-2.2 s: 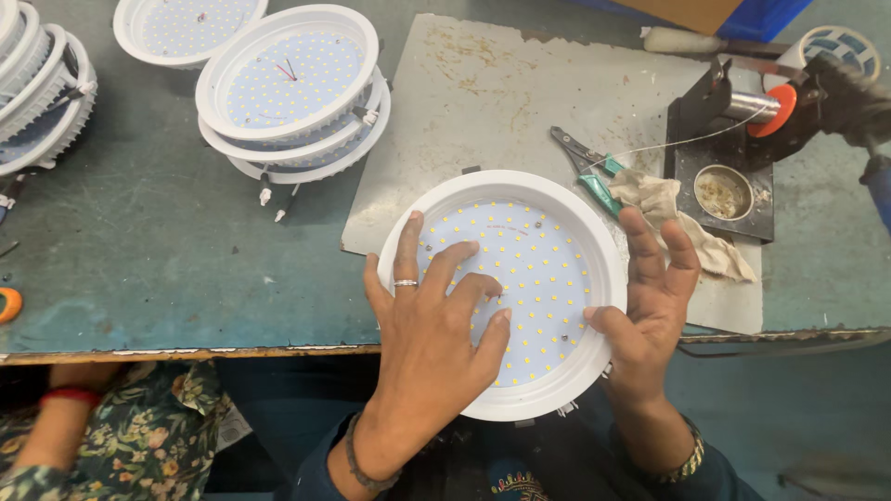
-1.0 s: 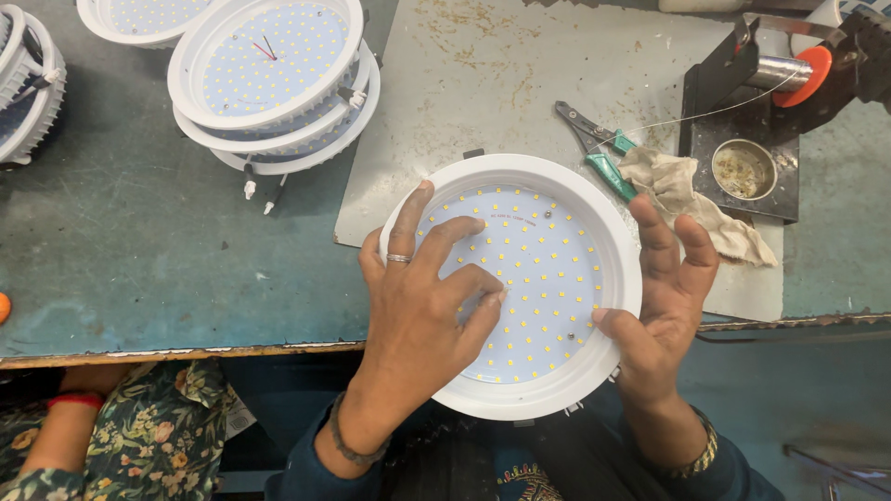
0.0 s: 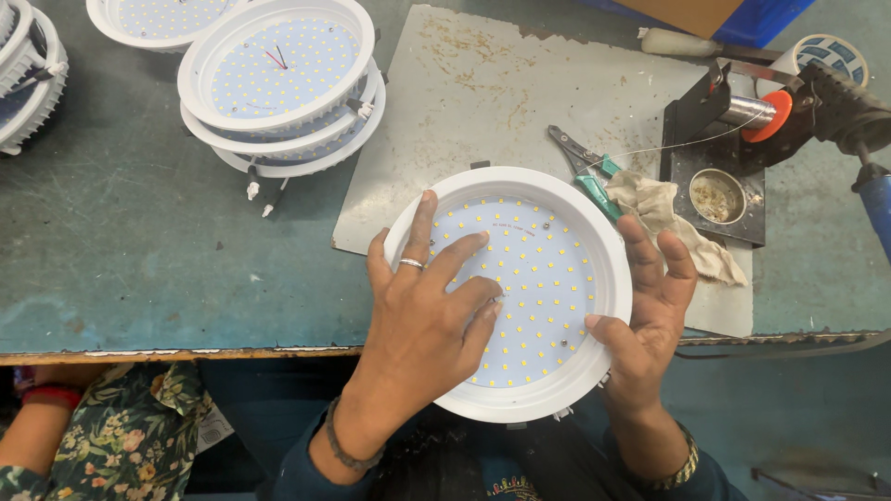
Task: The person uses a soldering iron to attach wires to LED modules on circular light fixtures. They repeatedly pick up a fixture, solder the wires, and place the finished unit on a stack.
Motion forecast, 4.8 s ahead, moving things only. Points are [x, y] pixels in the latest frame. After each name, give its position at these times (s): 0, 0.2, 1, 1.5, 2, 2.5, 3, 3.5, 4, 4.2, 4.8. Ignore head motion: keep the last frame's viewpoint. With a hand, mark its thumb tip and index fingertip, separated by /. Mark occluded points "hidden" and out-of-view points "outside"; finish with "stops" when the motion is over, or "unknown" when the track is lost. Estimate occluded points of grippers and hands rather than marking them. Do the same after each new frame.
blue-handled soldering iron: [874, 189] [874, 189] [874, 189] [874, 189] [874, 189] [874, 189] [874, 189] [874, 189] [874, 189] outside [845, 316]
round white LED fixture: [507, 294] [508, 295] [513, 292] [513, 291] [516, 294] [492, 288] [480, 280] [485, 285] [488, 292] [486, 291] [461, 285]
left hand: [494, 309]/[493, 299] [482, 312]/[492, 302] [494, 305]/[493, 298] [498, 301]/[495, 296] [498, 300]/[491, 298] [487, 296]/[484, 292] [479, 290]/[470, 286] [483, 292]/[477, 284] [481, 298]/[473, 292] [481, 296]/[472, 289] [459, 299]/[444, 300]
right hand: [597, 323]/[667, 233] [595, 322]/[668, 234] [599, 324]/[669, 234] [599, 324]/[667, 235] [646, 333]/[716, 273] outside outside [697, 362]/[704, 343] [846, 215]/outside [866, 182]/outside outside/[866, 313]

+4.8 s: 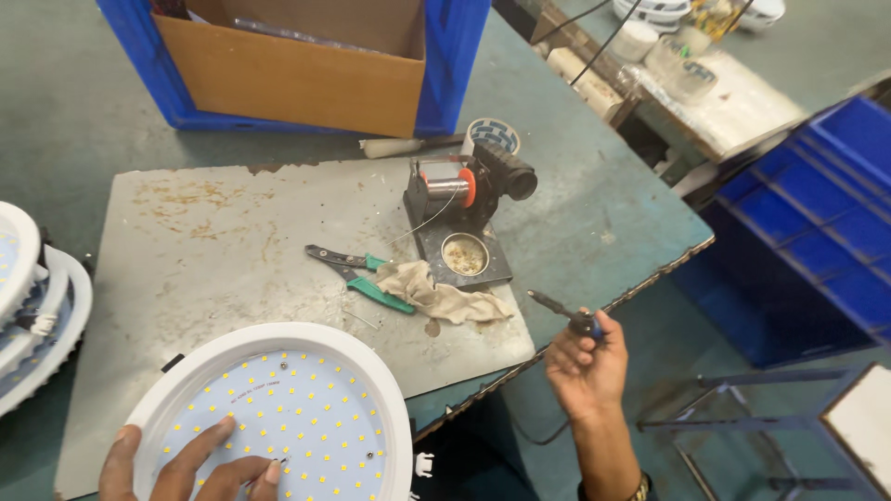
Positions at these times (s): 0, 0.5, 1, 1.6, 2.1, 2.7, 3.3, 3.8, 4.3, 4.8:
blue-handled soldering iron: [582, 323] [585, 326] [498, 372] [471, 387] [483, 386] [474, 391] [504, 372] [454, 306] [398, 312] [411, 342]
round white LED fixture: [267, 452] [284, 470] [282, 461] [282, 459] [287, 459] [288, 459] [289, 462] [304, 462] [237, 454] [298, 444]
left hand: [267, 472]/[252, 480] [274, 482]/[271, 477] [265, 478]/[262, 475] [272, 475]/[264, 469] [278, 473]/[268, 470] [279, 472]/[271, 466] [279, 477]/[272, 470] outside [103, 454]/[97, 366] [284, 371]/[279, 349]
right hand: [604, 312]/[588, 318] [618, 312]/[591, 318] [538, 365]/[528, 354] [497, 381]/[506, 344] [511, 382]/[512, 354] [499, 387]/[520, 349] [538, 379]/[540, 340] [487, 357]/[477, 304] [404, 386]/[407, 327] [408, 411]/[408, 370]

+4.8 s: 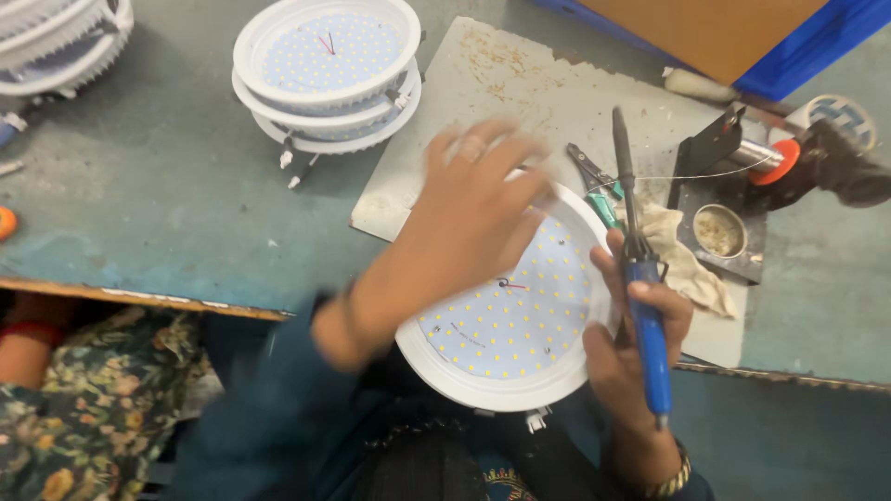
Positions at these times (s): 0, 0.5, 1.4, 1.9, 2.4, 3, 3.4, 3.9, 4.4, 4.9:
blue-handled soldering iron: [640, 271] [623, 303] [627, 304] [633, 306] [772, 342] [730, 328] [719, 315] [768, 334] [767, 366] [707, 332]
round white LED fixture: [507, 289] [505, 285] [508, 283] [510, 282] [521, 279] [522, 287] [528, 288] [535, 293] [529, 285] [525, 281]
left hand: [535, 227]/[545, 206] [498, 295]/[500, 287] [509, 295]/[502, 293] [498, 289]/[488, 292] [505, 292]/[506, 287] [504, 301]/[503, 293] [510, 305]/[509, 295] [518, 304]/[513, 294] [515, 294]/[503, 293] [509, 289]/[499, 289]
right hand: [590, 327]/[637, 290] [578, 349]/[621, 326] [580, 348]/[624, 328] [587, 351]/[634, 331] [790, 353]/[777, 326] [731, 314]/[725, 305] [718, 304]/[713, 294] [793, 330]/[769, 323] [840, 382]/[814, 375] [735, 332]/[759, 336]

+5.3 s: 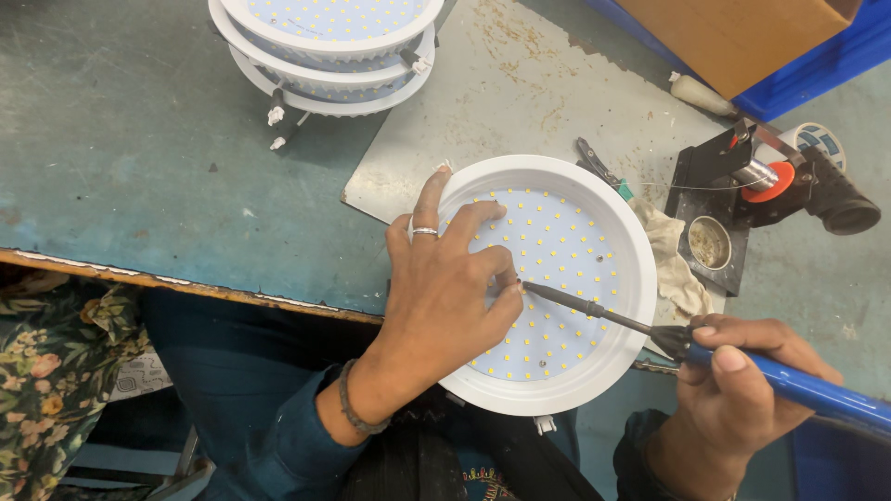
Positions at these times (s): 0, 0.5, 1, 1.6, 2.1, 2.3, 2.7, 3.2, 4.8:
blue-handled soldering iron: [696, 348] [708, 348] [700, 343] [710, 354] [748, 346] [778, 353] [801, 298] hidden [705, 317]
round white LED fixture: [532, 284] [531, 280] [527, 281] [524, 285] [522, 286] [526, 290] [500, 281] [38, 171] outside
stack of round white LED fixtures: [326, 28] [326, 28] [326, 28] [326, 28] [326, 28] [326, 28] [326, 28] [326, 28] outside
left hand: [511, 290]/[501, 291] [513, 289]/[501, 288] [509, 290]/[500, 286] [508, 293]/[496, 292] [488, 255]/[485, 216] [461, 204]/[445, 168] [433, 171]/[460, 123] outside outside
right hand: [735, 351]/[751, 348] [738, 344]/[738, 360] [722, 333]/[725, 353] [741, 352]/[753, 367] [811, 374]/[795, 354] [842, 392]/[815, 356] [755, 364]/[816, 356] [738, 386]/[763, 342] [720, 373]/[717, 335]

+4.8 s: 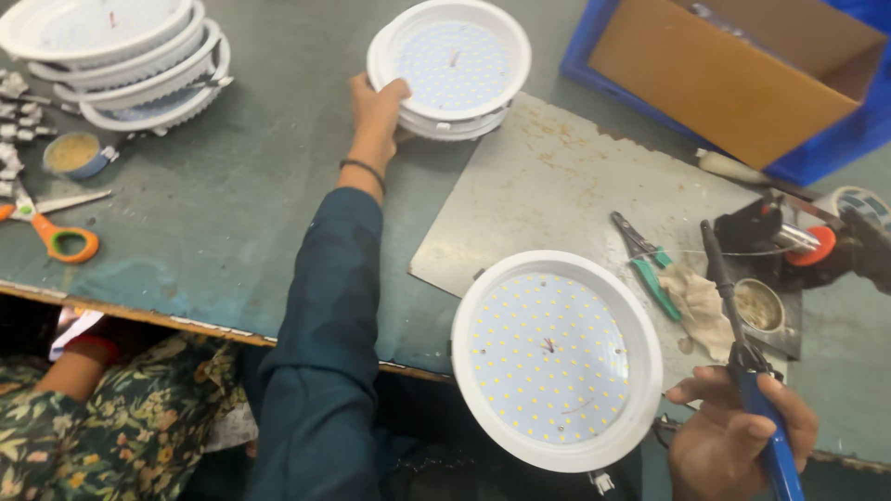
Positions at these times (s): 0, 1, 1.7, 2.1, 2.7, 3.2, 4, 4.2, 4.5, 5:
blue-handled soldering iron: [748, 373] [695, 354] [665, 373] [661, 370] [671, 371] [659, 349] [660, 383] [640, 395] [640, 394] [719, 405]
round white LED fixture: [557, 360] [557, 360] [551, 351] [548, 351] [555, 349] [550, 346] [545, 348] stops
stack of round white LED fixtures: [448, 67] [212, 162] stops
left hand: [410, 86]/[377, 68] [190, 194]/[120, 165] [530, 353]/[533, 317] [533, 360]/[536, 336] [548, 359]/[550, 357] [555, 358]/[552, 354] [540, 350]/[531, 352] [539, 355]/[535, 350] [540, 350]/[533, 347] [532, 352]/[523, 352]
right hand: [766, 435]/[765, 392] [689, 404]/[695, 361] [602, 412]/[672, 389] [606, 412]/[670, 384] [611, 406]/[679, 383] [628, 391]/[664, 364] [613, 406]/[662, 405] [599, 412]/[646, 419] [596, 417]/[642, 418] [694, 435]/[746, 414]

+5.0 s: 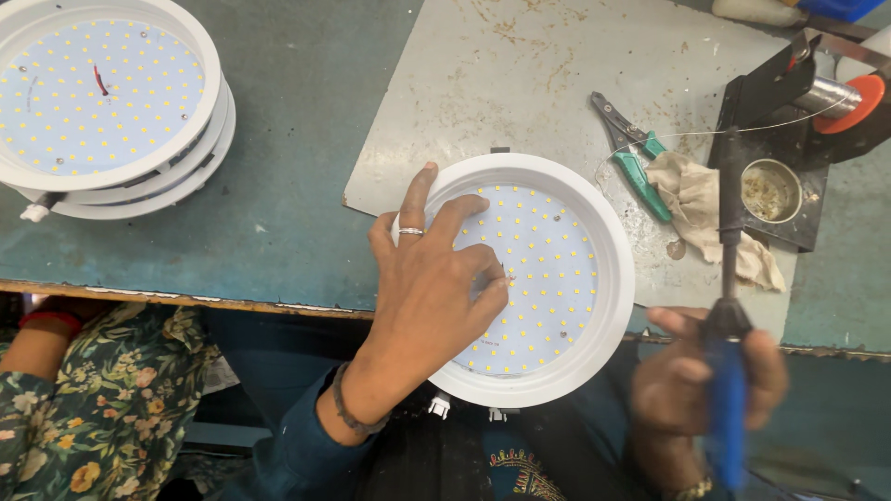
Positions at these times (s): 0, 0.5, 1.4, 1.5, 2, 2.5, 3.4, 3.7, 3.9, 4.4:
blue-handled soldering iron: [727, 327] [701, 336] [689, 327] [683, 327] [681, 328] [679, 342] [721, 250] [700, 267] [658, 233] [647, 313]
round white LED fixture: [512, 280] [508, 282] [506, 283] [509, 283] [512, 282] [511, 281] [500, 289] [492, 284] [515, 286] [512, 287]
left hand: [499, 285]/[490, 286] [495, 292]/[485, 290] [494, 294]/[487, 292] [495, 293]/[487, 291] [497, 292]/[489, 289] [499, 292]/[490, 289] [459, 399]/[435, 368] [415, 232]/[440, 185] [490, 192]/[545, 149] [491, 310]/[492, 302]
right hand: [693, 362]/[759, 336] [734, 336]/[744, 324] [706, 323]/[686, 314] [703, 322]/[681, 313] [696, 322]/[678, 313] [687, 342]/[697, 318] [761, 299]/[742, 243] [711, 322]/[722, 253] [619, 299]/[663, 245] [591, 357]/[637, 336]

